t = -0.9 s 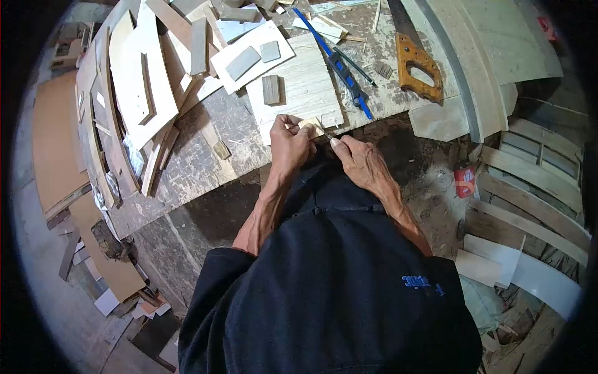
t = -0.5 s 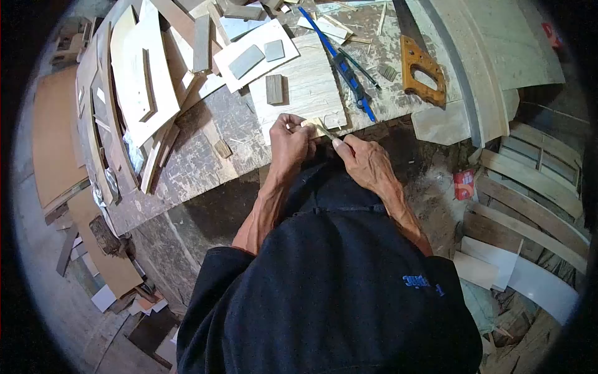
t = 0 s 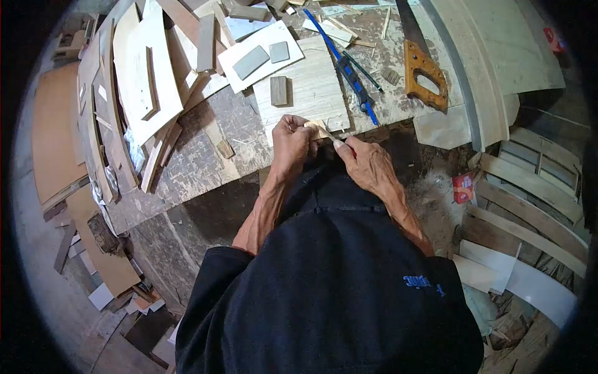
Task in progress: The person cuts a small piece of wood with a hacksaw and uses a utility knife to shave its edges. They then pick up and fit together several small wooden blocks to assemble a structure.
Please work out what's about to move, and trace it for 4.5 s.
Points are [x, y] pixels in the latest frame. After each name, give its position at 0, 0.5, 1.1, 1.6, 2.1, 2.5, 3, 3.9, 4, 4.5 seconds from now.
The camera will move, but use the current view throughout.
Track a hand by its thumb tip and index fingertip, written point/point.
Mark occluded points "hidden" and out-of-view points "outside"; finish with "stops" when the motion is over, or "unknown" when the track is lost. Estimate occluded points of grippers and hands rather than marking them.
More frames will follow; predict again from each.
small light plywood piece: [318, 129] [318, 129] [317, 131] [313, 128] [289, 103] [280, 73] [281, 63] [297, 20] [295, 15] [249, 34]
red utility knife: [336, 139] [334, 134] [334, 136] [337, 117] [327, 85] [306, 70] [311, 93] [311, 93] [311, 93] [300, 83]
left hand: [314, 126]/[308, 126] [314, 125]/[305, 124] [315, 126]/[305, 125] [313, 126]/[304, 114] [285, 101]/[285, 92] [270, 73]/[275, 70] [273, 67]/[278, 65] [291, 20]/[294, 21] [288, 17]/[292, 18] [243, 36]/[250, 38]
right hand: [340, 141]/[349, 152] [337, 135]/[348, 147] [339, 138]/[346, 149] [327, 121]/[335, 135] [313, 81]/[314, 89] [299, 74]/[310, 68] [298, 58]/[295, 58] [308, 22]/[307, 22] [322, 18]/[321, 17] [308, 99]/[324, 91]

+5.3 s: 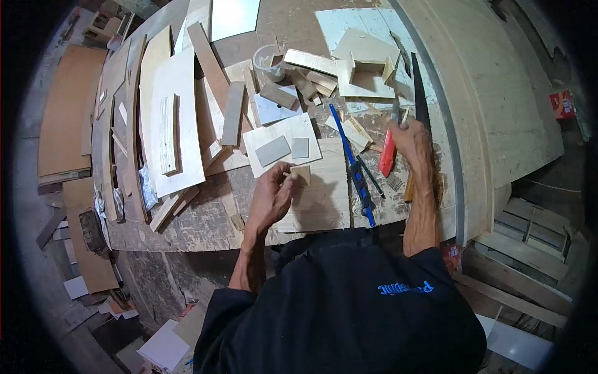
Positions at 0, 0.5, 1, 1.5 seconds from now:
small light plywood piece: [300, 176] [321, 161] [278, 184] [283, 198]
box-like wooden assembly on flat base: [367, 77] [368, 77] [366, 79] [349, 173]
left hand: [293, 175]/[292, 176] [316, 157]/[317, 161] [294, 205]/[292, 194] [277, 199]/[280, 199]
right hand: [391, 121]/[402, 132] [371, 89]/[367, 95] [375, 96]/[372, 103] [361, 190]/[358, 194]

